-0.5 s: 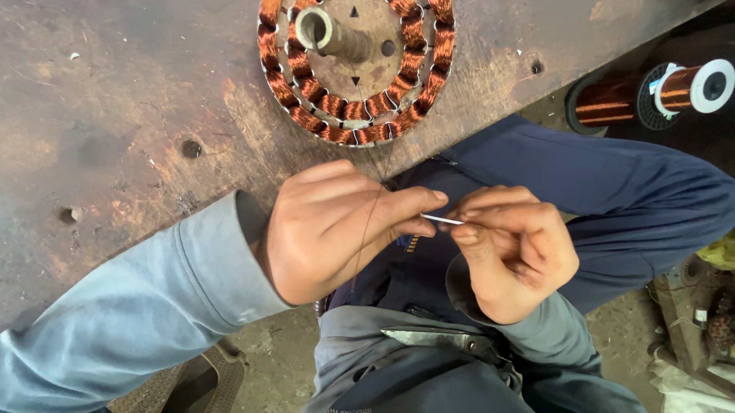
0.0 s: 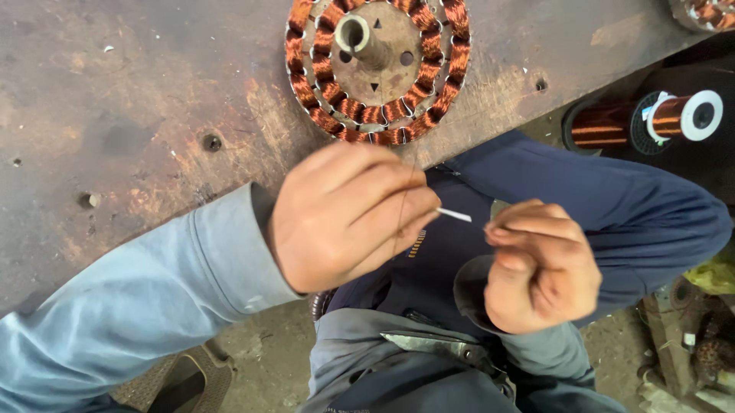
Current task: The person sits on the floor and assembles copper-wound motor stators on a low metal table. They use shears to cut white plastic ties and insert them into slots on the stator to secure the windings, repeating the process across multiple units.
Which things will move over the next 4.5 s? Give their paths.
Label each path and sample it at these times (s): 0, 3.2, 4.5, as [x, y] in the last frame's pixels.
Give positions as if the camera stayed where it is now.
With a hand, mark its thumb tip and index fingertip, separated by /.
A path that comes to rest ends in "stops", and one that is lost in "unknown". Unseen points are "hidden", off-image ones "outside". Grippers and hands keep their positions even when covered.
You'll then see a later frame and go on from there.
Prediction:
short white plastic sleeve: [454, 213] hidden [381, 142]
left hand: [422, 223]/[435, 195] [450, 232]/[470, 205] [437, 225]/[467, 207]

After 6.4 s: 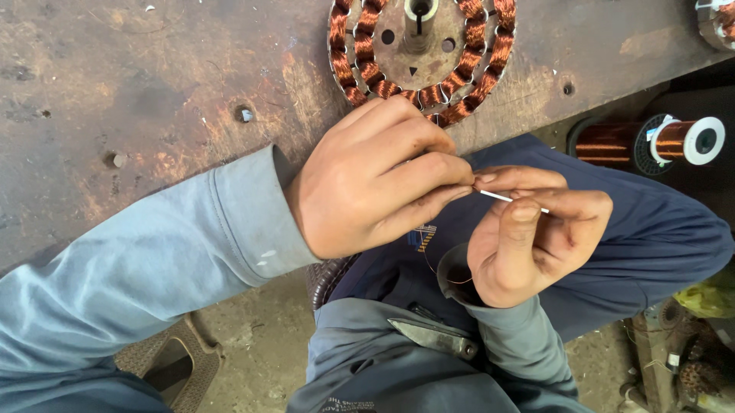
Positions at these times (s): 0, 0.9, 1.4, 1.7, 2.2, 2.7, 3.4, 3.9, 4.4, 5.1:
short white plastic sleeve: [512, 202] [501, 195] [494, 188] [492, 181] [493, 176] [507, 169] [492, 164] [472, 155] [467, 149] [459, 158]
left hand: [449, 197]/[464, 172] [452, 196]/[460, 167] [453, 196]/[463, 163] [453, 201]/[461, 157] [449, 180]/[455, 151] [444, 158]/[455, 132] [437, 155]/[458, 136] [433, 154]/[463, 126] [433, 149]/[458, 123] [441, 169]/[468, 140]
right hand: [526, 201]/[537, 203] [497, 198]/[519, 192] [486, 186]/[503, 188] [486, 182]/[499, 186] [486, 180]/[498, 180] [499, 175]/[513, 162] [485, 173]/[497, 160] [464, 162]/[476, 154] [486, 163]/[492, 170] [582, 140]/[564, 149]

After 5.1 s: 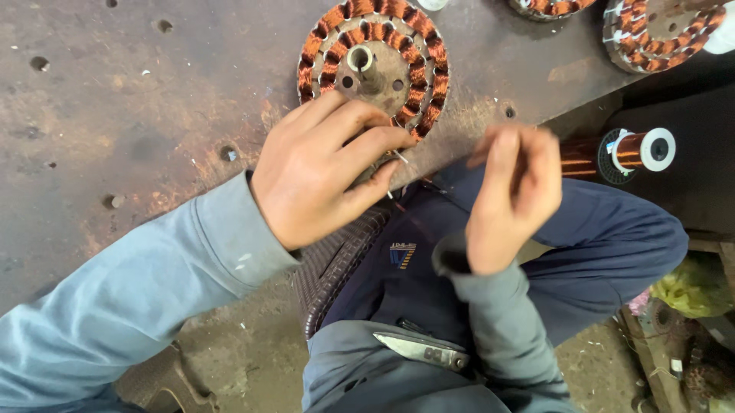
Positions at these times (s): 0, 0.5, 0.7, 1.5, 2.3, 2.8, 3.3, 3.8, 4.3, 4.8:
short white plastic sleeve: [400, 156] [402, 169] [402, 169] [402, 169] [402, 169] [402, 169] [402, 169] [405, 173] [408, 177] [363, 135]
left hand: [387, 168]/[401, 139] [390, 140]/[374, 119] [391, 148]/[375, 126] [387, 146]/[375, 122] [389, 153]/[379, 131] [388, 147]/[379, 124] [390, 151]/[380, 130] [405, 165]/[417, 138] [388, 168]/[408, 154] [412, 173]/[428, 151]
right hand: [502, 133]/[491, 142] outside outside outside outside unknown

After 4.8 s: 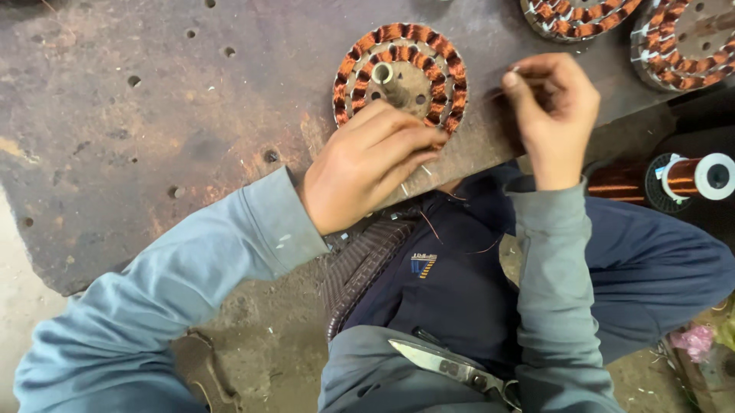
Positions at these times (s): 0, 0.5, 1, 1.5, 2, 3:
short white plastic sleeve: [514, 70] [525, 205] [503, 206] [546, 253] [525, 247] [534, 253]
left hand: [424, 159]/[437, 137] [427, 201]/[433, 182] [425, 206]/[422, 188] [430, 221]/[432, 199] stops
right hand: [506, 78]/[516, 73] [534, 201]/[553, 198] [516, 207]/[527, 207] [565, 255]/[578, 249] [542, 249]/[565, 248] [560, 259]/[573, 248]

